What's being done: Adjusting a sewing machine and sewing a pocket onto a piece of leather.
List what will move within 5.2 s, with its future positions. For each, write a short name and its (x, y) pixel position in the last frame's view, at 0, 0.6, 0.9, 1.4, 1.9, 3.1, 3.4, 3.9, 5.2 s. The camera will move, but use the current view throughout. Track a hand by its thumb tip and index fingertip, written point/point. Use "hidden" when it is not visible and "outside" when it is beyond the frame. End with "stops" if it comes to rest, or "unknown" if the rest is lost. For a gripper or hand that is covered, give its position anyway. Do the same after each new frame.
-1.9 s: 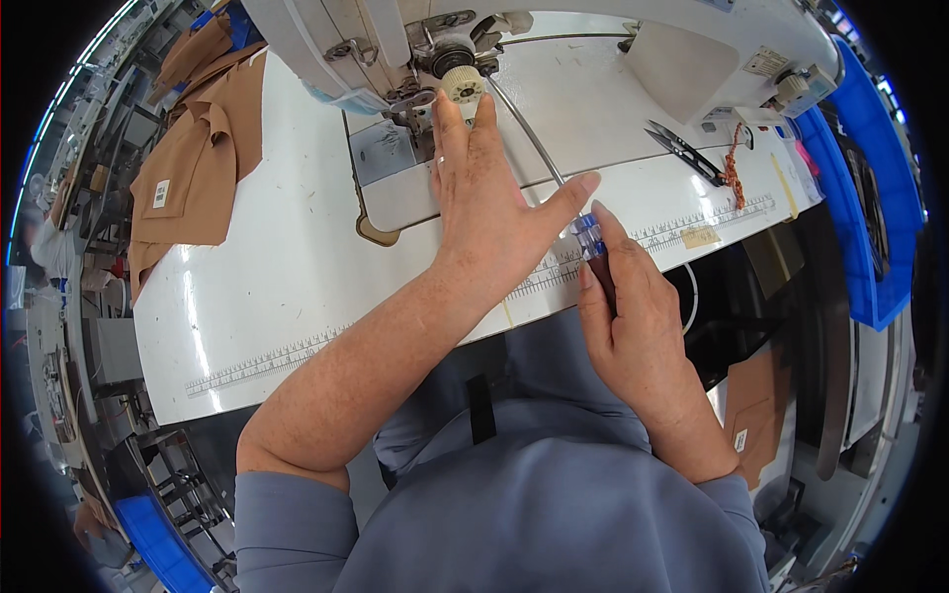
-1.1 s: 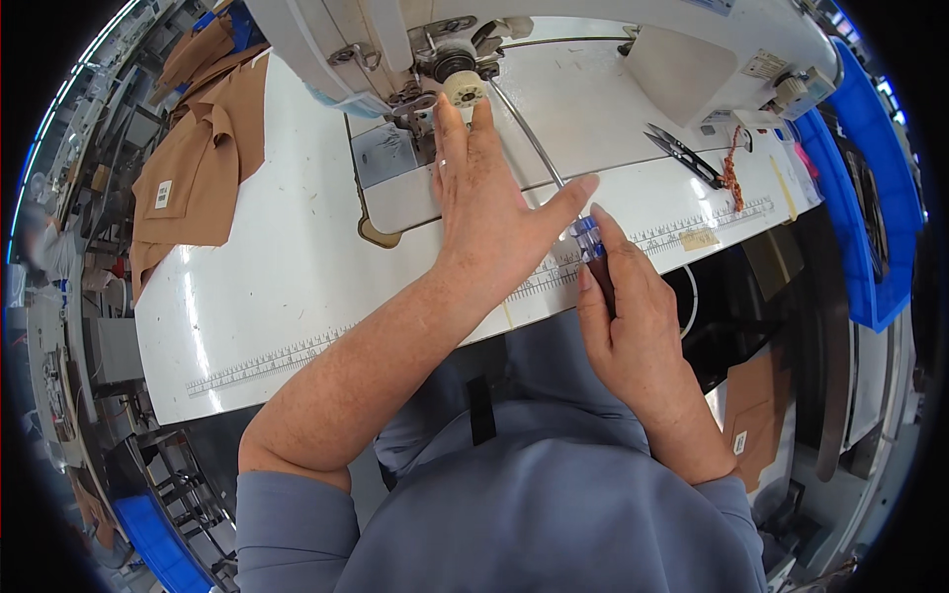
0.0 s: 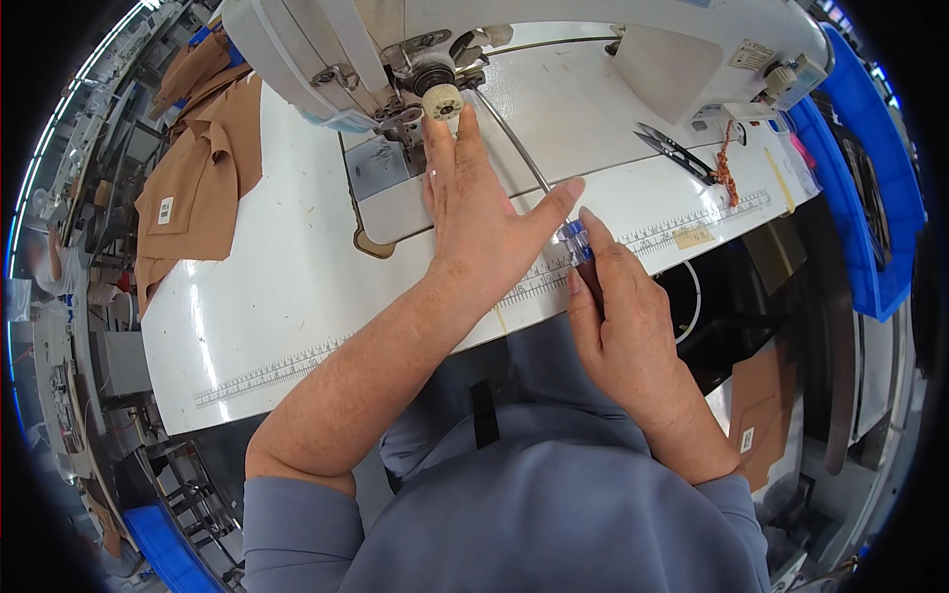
blue-handled screwdriver: (571, 233) (572, 228) (577, 222) (579, 220) (568, 224) (762, 289) (721, 247) hidden hidden
brown leather panel with labeled pocket: (758, 415) (758, 415) (758, 415) (758, 415) (758, 415) (758, 415) (758, 415) (758, 415) (787, 440)
left hand: (573, 191)/(456, 114) (574, 191)/(468, 113) (576, 188)/(468, 114) (579, 180)/(477, 117) (564, 176)/(472, 114) (543, 199)/(542, 154) (561, 222)/(561, 175) (534, 203)/(523, 160) (777, 403)/(735, 271)
right hand: (572, 282)/(588, 213) (574, 274)/(584, 214) (592, 255)/(571, 223) (611, 244)/(570, 214) (595, 248)/(558, 224) (764, 299)/(754, 288) (723, 257)/(717, 254) (734, 236)/(734, 237) (632, 443)/(641, 443)

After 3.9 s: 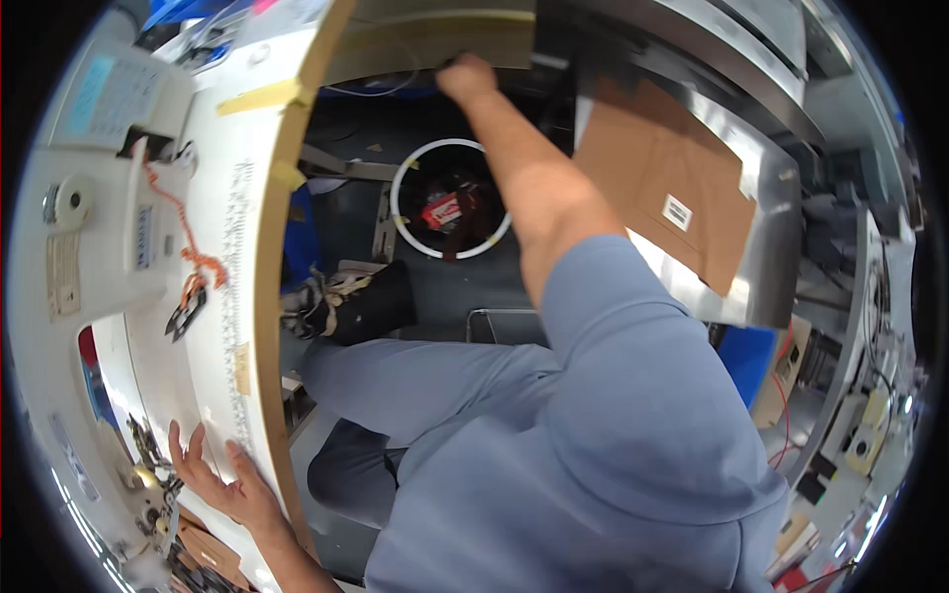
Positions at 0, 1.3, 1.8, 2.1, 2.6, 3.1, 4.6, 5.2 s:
brown leather panel with labeled pocket: (667, 185) outside outside (276, 587) (247, 563) (239, 543) (208, 527) (204, 523)
left hand: (224, 444)/(197, 430) outside/(225, 481) (243, 566)/(235, 557) (199, 504)/(193, 497) (306, 532)/(253, 508) (255, 497)/(214, 482) (222, 479)/(209, 471) (219, 474)/(200, 461)
right hand: (442, 75)/(450, 70) (369, 558)/(357, 568) (329, 530)/(294, 540) (314, 532)/(278, 540) (229, 479)/(205, 466) (203, 451)/(203, 445) (220, 460)/(204, 458) unknown

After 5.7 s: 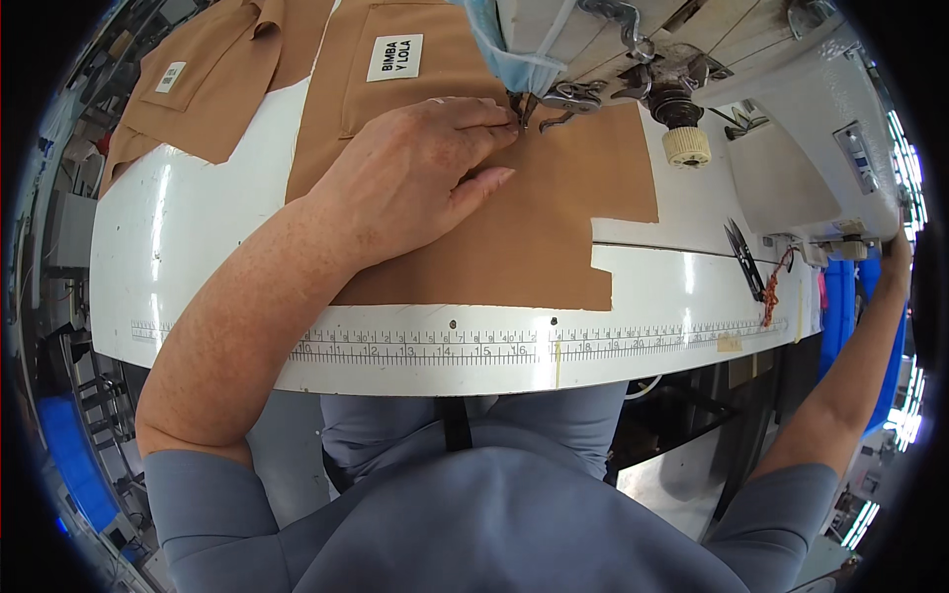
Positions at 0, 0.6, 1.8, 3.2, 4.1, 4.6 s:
right hand: (896, 209)/(884, 208) (897, 223)/(888, 213) (898, 228)/(887, 214) (901, 238)/(889, 220) (579, 220)/(576, 184) (555, 198)/(540, 154)

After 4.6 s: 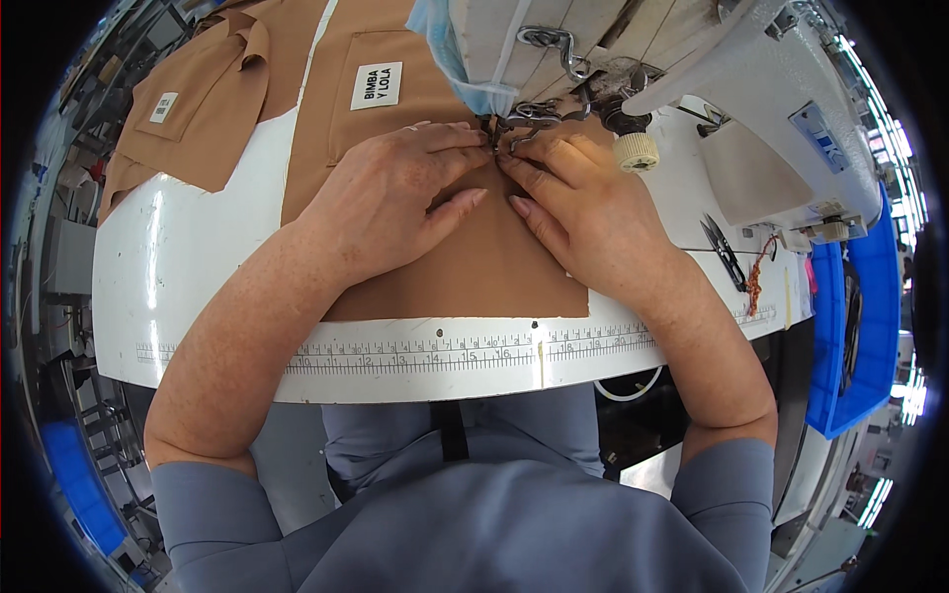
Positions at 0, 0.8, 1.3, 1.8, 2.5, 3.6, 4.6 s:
left hand: (462, 194)/(479, 154) (469, 189)/(480, 151) (466, 189)/(477, 152) (461, 188)/(475, 150) (466, 185)/(479, 134) (459, 191)/(474, 151) (464, 186)/(478, 147)

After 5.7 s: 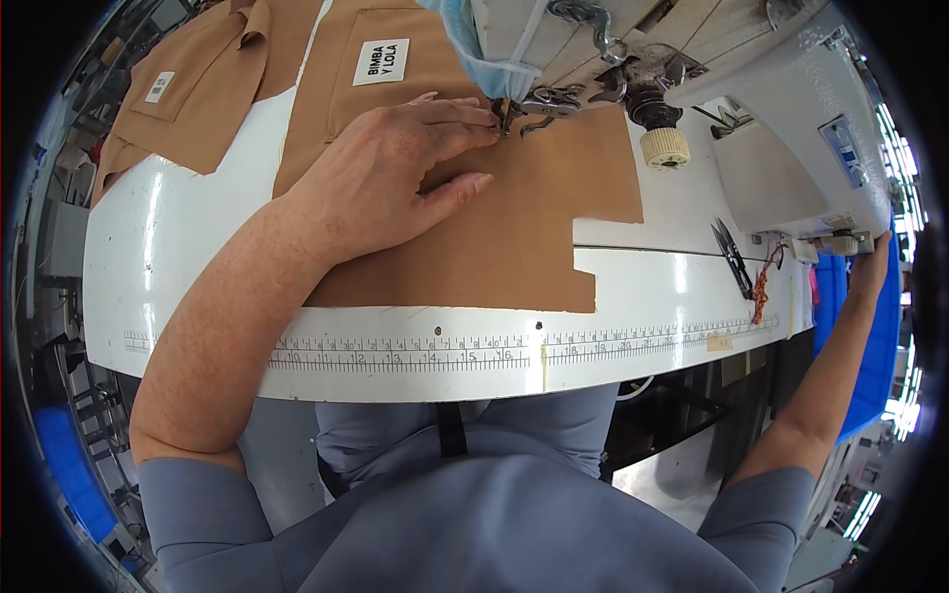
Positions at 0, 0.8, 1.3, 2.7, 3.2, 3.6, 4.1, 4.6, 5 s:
brown leather panel with labeled pocket: (446, 145) (448, 143) (448, 144) (436, 231) (422, 221) stops
left hand: (479, 177)/(486, 134) (477, 178)/(485, 132) (478, 178)/(485, 134) (415, 285)/(388, 265) (459, 217)/(490, 140) (455, 232)/(503, 157) (456, 243)/(499, 167) (453, 242)/(486, 161) (462, 242)/(490, 156)
right hand: (887, 233)/(874, 217) (886, 232)/(873, 215) (884, 231)/(872, 213) (641, 207)/(636, 176) (518, 274)/(521, 189) (527, 276)/(531, 190) (542, 129)/(559, 152) (542, 137)/(554, 144) (521, 217)/(525, 174)

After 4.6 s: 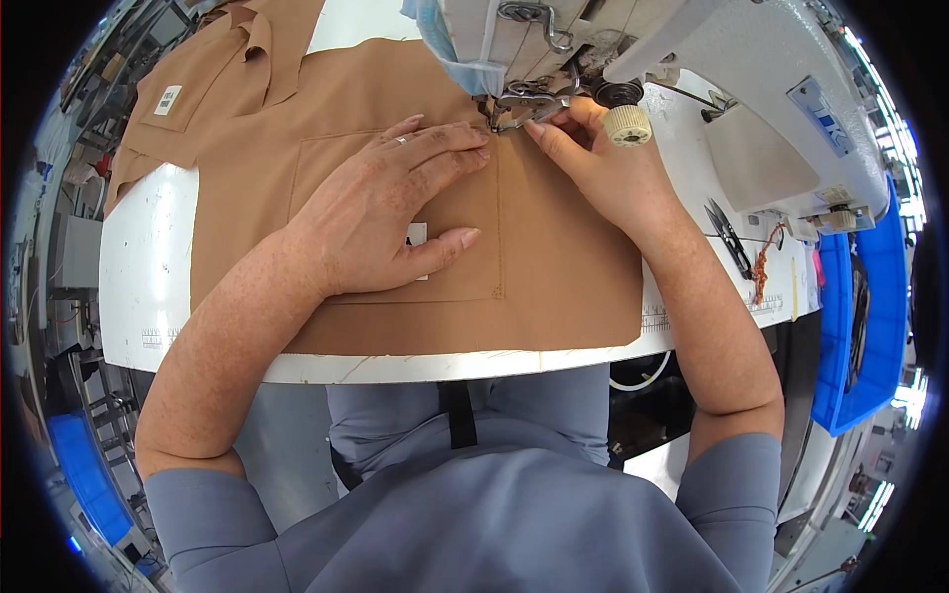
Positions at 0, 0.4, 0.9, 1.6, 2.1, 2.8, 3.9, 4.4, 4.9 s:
brown leather panel with labeled pocket: (421, 211) (421, 211) (420, 210) (420, 206) (419, 203) (420, 202) (423, 197) stops
right hand: (531, 130)/(545, 136) (513, 206)/(515, 165) (512, 216)/(512, 169) unknown

